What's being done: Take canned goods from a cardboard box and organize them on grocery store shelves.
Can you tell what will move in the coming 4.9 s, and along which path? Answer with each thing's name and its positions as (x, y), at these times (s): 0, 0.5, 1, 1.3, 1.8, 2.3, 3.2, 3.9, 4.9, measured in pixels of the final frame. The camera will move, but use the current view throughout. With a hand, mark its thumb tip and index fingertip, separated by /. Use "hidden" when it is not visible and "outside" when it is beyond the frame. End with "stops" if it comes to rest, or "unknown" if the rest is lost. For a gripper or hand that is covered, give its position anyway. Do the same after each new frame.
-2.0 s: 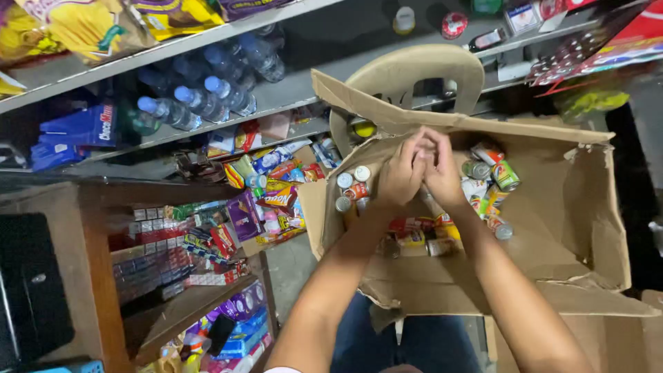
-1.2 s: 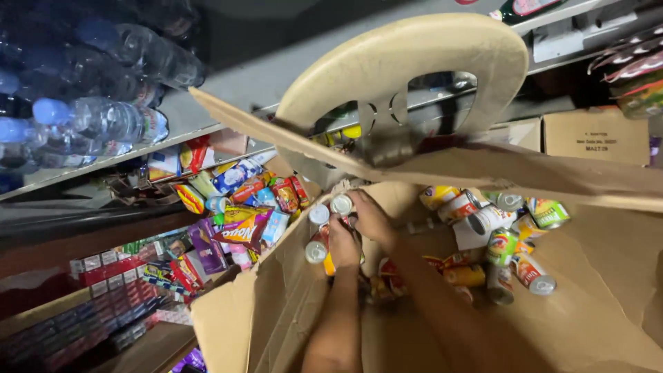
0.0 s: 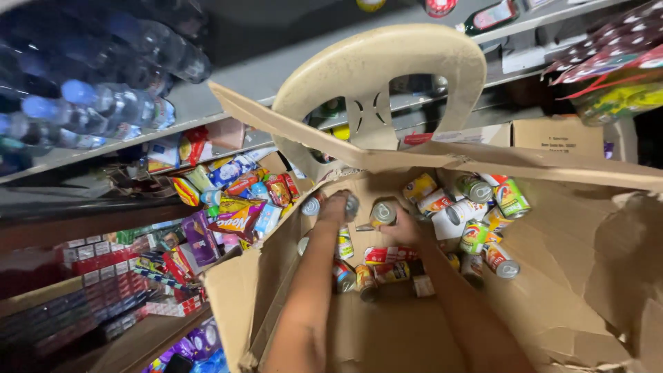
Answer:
red Uni-Pak can: (349, 205) (384, 254) (282, 70) hidden hidden hidden hidden hidden hidden
yellow-orange can with green patch: (384, 213) (414, 267) hidden hidden hidden hidden hidden hidden hidden
left hand: (352, 215)/(348, 198) (382, 231)/(387, 229) (332, 122)/outside unknown
right hand: (377, 227)/(379, 206) (410, 268)/(406, 250) (398, 155)/outside unknown

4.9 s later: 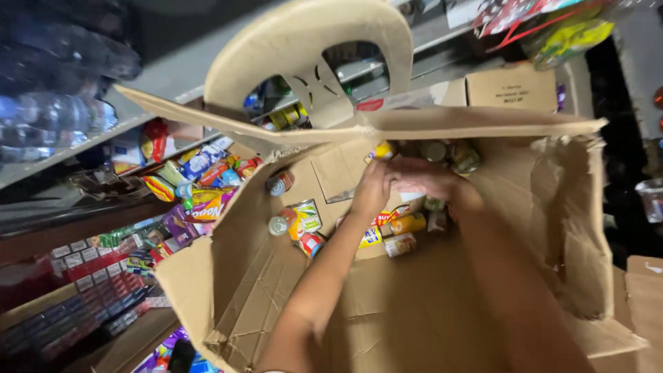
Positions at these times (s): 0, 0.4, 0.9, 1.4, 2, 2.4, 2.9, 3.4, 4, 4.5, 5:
yellow can with white label panel: (382, 151) (399, 143) (388, 157) (380, 224) outside hidden hidden hidden hidden hidden hidden
red and white Uni-Pak can: hidden (406, 162) (402, 169) (413, 242) hidden hidden hidden hidden hidden hidden hidden
left hand: (387, 177)/(391, 169) (395, 155)/(389, 131) (391, 166)/(382, 160) (383, 234)/(397, 211) outside unknown
right hand: (399, 172)/(387, 171) (407, 157)/(418, 130) (401, 175)/(422, 148) (431, 214)/(410, 210) unknown

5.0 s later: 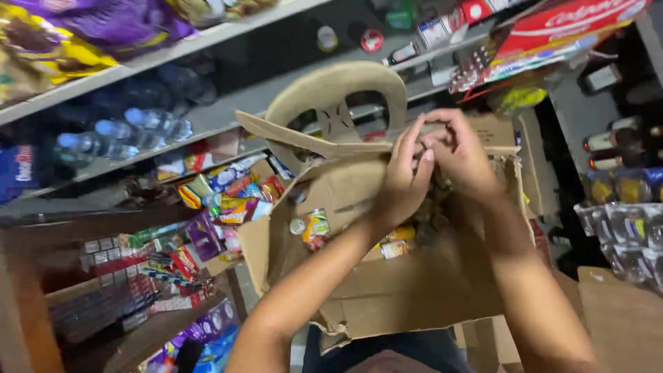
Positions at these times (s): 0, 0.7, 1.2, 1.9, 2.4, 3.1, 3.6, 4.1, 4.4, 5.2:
white can with green rim: (395, 249) (395, 249) (411, 209) (408, 199) (389, 168) (379, 187) (221, 93) hidden hidden outside
yellow Argentina can: (402, 234) (413, 197) (416, 184) (413, 175) (423, 177) (412, 208) (278, 140) hidden hidden outside
left hand: (430, 154)/(422, 117) (434, 175)/(440, 158) (407, 211)/(413, 196) (409, 195)/(406, 185) (398, 182)/(390, 167) (392, 206)/(376, 165) (267, 117)/(194, 53) unknown
right hand: (434, 138)/(434, 116) (444, 167)/(443, 147) (425, 191)/(422, 183) (419, 181)/(418, 173) (420, 193)/(422, 174) (415, 185)/(408, 170) (286, 102)/(307, 53) unknown

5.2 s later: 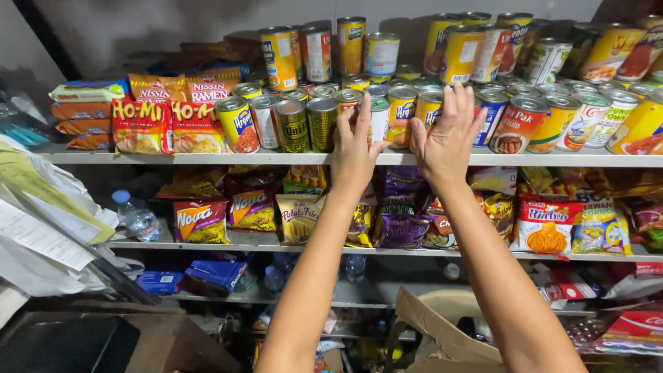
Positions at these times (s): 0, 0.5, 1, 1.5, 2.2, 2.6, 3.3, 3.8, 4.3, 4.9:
white can with green rim: (377, 119) (381, 126) (380, 130) (380, 130) (374, 123) (367, 96) stops
yellow Argentina can: (430, 114) (429, 115) (443, 116) (438, 127) (441, 99) stops
left hand: (386, 145)/(365, 96) (391, 147)/(369, 101) (445, 147)/(421, 106) (437, 157)/(419, 120) (389, 142)/(381, 127) (427, 173)/(427, 165) outside outside outside outside
right hand: (414, 118)/(450, 89) (412, 126)/(445, 97) (456, 139)/(483, 108) (442, 138)/(456, 102) (450, 143)/(456, 111) (480, 184)/(487, 159) outside outside outside outside

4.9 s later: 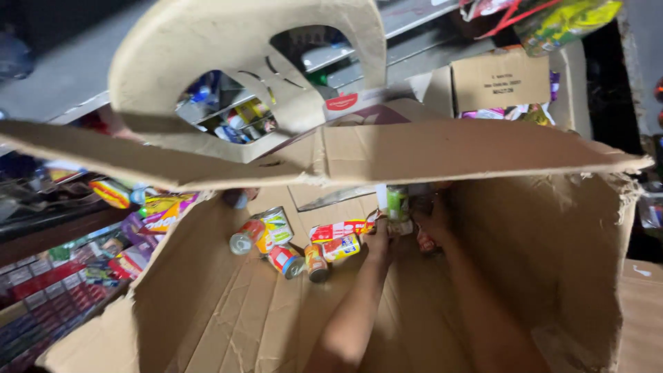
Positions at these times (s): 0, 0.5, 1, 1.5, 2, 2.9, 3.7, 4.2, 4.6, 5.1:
bright red can: (247, 237) (247, 237) (261, 215) (274, 195) (272, 243) hidden hidden hidden hidden hidden
white and green Young's Town can: (275, 226) (275, 226) (291, 191) (296, 200) (324, 249) hidden hidden hidden hidden hidden
light green can: (396, 202) (342, 181) (326, 226) stops
orange-yellow can: (420, 195) (339, 156) (320, 209) stops
orange and white can: (399, 225) (311, 154) (309, 197) stops
left hand: (383, 213)/(383, 221) (315, 163)/(324, 165) (293, 189)/(283, 178) (297, 182)/(287, 176) (290, 240)/(285, 213) unknown
right hand: (414, 210)/(427, 190) (351, 154)/(359, 155) (313, 198)/(307, 175) (302, 202)/(309, 187) (344, 232)/(345, 205) unknown

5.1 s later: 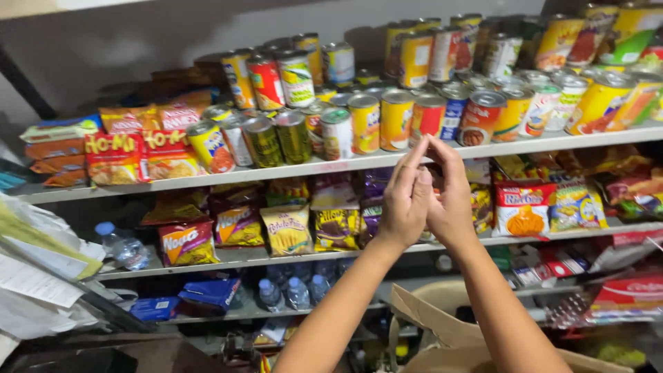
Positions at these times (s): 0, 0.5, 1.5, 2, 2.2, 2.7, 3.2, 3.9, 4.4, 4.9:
white Uni-Pak can: hidden hidden outside (501, 370) outside outside (466, 211) (367, 72) (364, 71) (356, 81)
left hand: (422, 174)/(419, 144) (547, 354)/(547, 335) outside/(493, 362) outside/(494, 360) outside/(491, 362) outside/(501, 363) (452, 234)/(450, 179) (366, 88)/(356, 77) (363, 89)/(347, 73) (418, 96)/(420, 63)
right hand: (418, 175)/(430, 143) (541, 360)/(550, 339) (503, 370)/(515, 355) outside/(516, 349) outside/(514, 353) outside/(499, 365) (455, 233)/(467, 192) (374, 76)/(400, 55) (369, 88)/(383, 80) (431, 103)/(447, 78)

